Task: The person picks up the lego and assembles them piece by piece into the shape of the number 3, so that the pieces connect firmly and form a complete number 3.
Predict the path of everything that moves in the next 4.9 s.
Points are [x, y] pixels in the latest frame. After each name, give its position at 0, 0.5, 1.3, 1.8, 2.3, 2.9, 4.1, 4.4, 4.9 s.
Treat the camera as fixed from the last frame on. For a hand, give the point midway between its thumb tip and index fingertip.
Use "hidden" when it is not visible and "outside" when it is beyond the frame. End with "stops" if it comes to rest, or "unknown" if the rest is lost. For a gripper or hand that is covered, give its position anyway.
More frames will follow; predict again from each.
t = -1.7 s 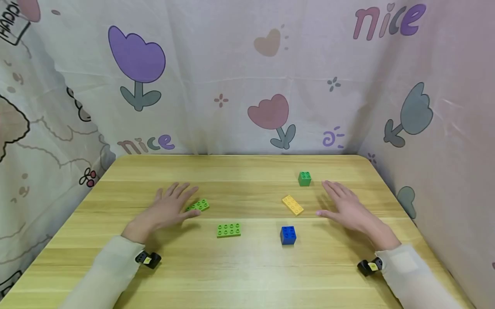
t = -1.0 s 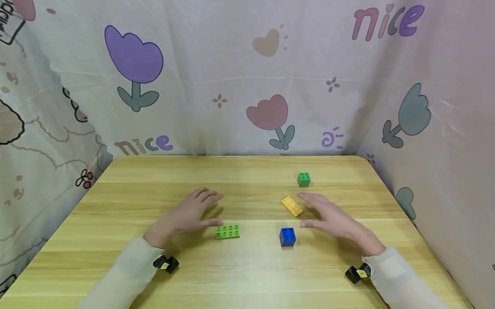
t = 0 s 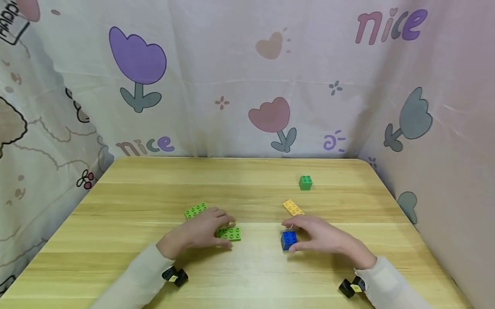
lime green flat lego plate: [229, 234] [229, 236] [237, 241] [246, 241] [254, 241] stops
blue square lego brick: [288, 240] [289, 240] [289, 240] [289, 240] [286, 230] [273, 224] [264, 234] stops
left hand: [228, 236] [227, 241] [235, 245] [244, 246] [252, 246] [249, 245] unknown
right hand: [282, 239] [281, 242] [281, 243] [281, 243] [279, 232] [267, 226] [256, 237] stops

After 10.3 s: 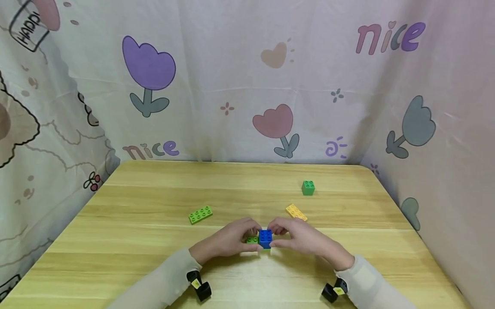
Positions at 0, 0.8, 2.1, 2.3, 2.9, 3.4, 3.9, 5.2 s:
yellow flat lego plate: [296, 213] hidden [296, 213] [295, 213] [295, 213] [292, 211] [289, 208] [270, 223]
right hand: [264, 240] [274, 224] [294, 218] [295, 219] [296, 217] [294, 216] [290, 213] [271, 228]

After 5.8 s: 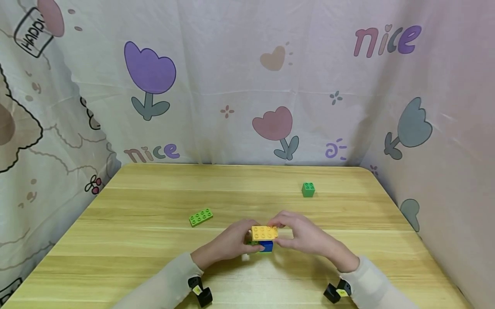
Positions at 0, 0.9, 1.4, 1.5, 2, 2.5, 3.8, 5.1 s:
lime green flat lego plate: [255, 244] [263, 252] [263, 252] [263, 253] [263, 252] [263, 252] [256, 252] [256, 251]

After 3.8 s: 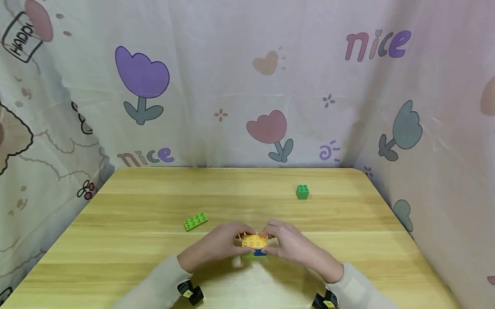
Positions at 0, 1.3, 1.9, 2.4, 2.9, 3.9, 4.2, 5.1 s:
right hand: [256, 248] [255, 246] [263, 228] [274, 214] [287, 204] [298, 190] stops

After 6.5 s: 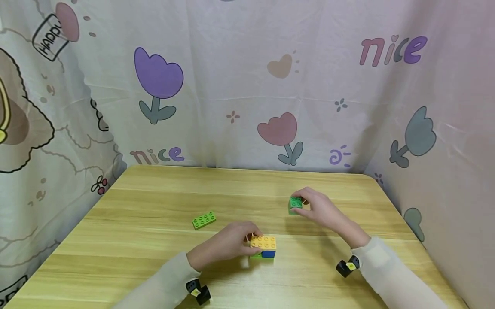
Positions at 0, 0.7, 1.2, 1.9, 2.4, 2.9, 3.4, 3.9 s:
green square lego brick: [295, 205] [283, 220] [277, 229] [272, 234] stops
right hand: [288, 206] [274, 223] [268, 233] [262, 239] stops

